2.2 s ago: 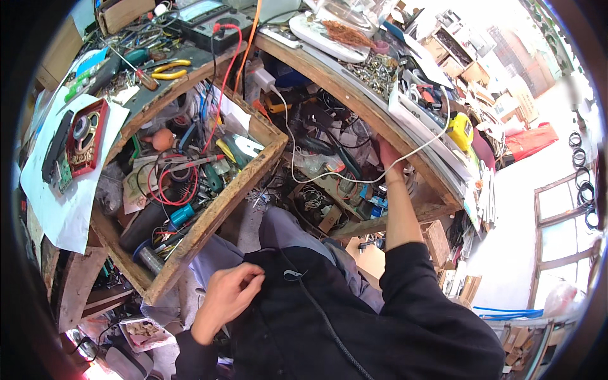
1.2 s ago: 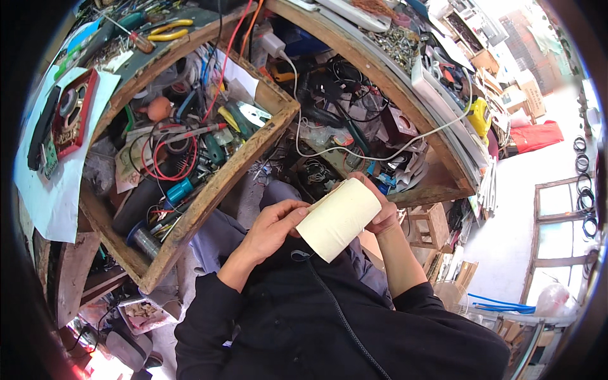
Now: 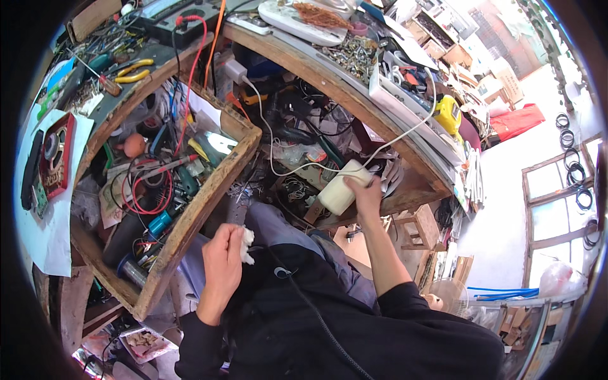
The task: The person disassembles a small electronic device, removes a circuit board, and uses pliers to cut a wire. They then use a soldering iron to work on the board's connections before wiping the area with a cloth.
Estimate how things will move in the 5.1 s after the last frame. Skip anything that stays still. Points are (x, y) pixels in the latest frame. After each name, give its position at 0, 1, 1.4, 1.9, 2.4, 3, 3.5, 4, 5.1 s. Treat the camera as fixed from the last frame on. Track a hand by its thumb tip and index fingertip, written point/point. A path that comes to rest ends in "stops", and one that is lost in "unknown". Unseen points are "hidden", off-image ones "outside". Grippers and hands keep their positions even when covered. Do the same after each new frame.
piece of white tissue: (247, 245) (186, 255) (141, 219) (132, 216) (128, 213) (135, 213) (128, 177) (45, 148) (56, 185)
metal tweezers: hidden hidden (308, 225) (155, 174) (156, 190) (157, 191) (154, 130) (56, 116) (59, 147)
small green circuit board: (40, 197) (40, 197) (40, 197) (40, 197) (40, 197) (40, 197) (40, 197) (40, 197) (51, 191)
left hand: (239, 229)/(242, 234) (165, 237)/(179, 240) (122, 207)/(136, 204) (116, 209)/(121, 200) (121, 206)/(123, 203) (127, 208)/(128, 203) (122, 226)/(123, 214) (54, 201)/(36, 211) (69, 195)/(52, 204)
right hand: (345, 179)/(361, 175) (397, 133)/(390, 132) (312, 207)/(301, 221) (151, 181)/(146, 173) (149, 201)/(145, 188) (146, 198)/(148, 189) (143, 131)/(147, 127) (49, 132)/(52, 127) (55, 161)/(56, 152)

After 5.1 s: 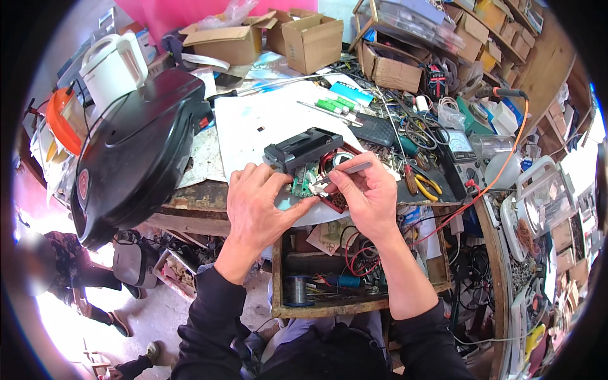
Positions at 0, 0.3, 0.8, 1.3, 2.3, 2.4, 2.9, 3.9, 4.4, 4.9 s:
metal tweezers: (346, 173) (345, 180) (345, 181) (345, 181) (341, 185) (341, 185) (342, 183) (332, 177) stops
right hand: (333, 175)/(338, 171) (334, 183)/(337, 177) (331, 198)/(324, 192) (330, 185)/(335, 176) (327, 188)/(330, 180) (327, 188)/(330, 180) (328, 184)/(330, 179) (324, 176)/(324, 173) stops

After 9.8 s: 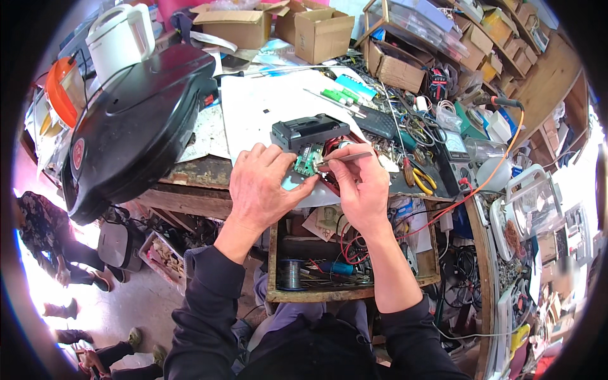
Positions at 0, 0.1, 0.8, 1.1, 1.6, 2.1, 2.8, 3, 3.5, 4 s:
metal tweezers: (346, 160) (345, 160) (349, 156) (384, 153) (372, 168) (369, 167) (374, 164) (381, 165) (359, 169) (344, 171)
right hand: (331, 162)/(335, 157) (331, 162)/(335, 157) (337, 159)/(340, 155) (370, 154)/(373, 149) (358, 171)/(363, 164) (358, 167)/(361, 165) (363, 161)/(366, 159) (363, 164)/(363, 163) (340, 169)/(345, 159) (326, 172)/(331, 164)

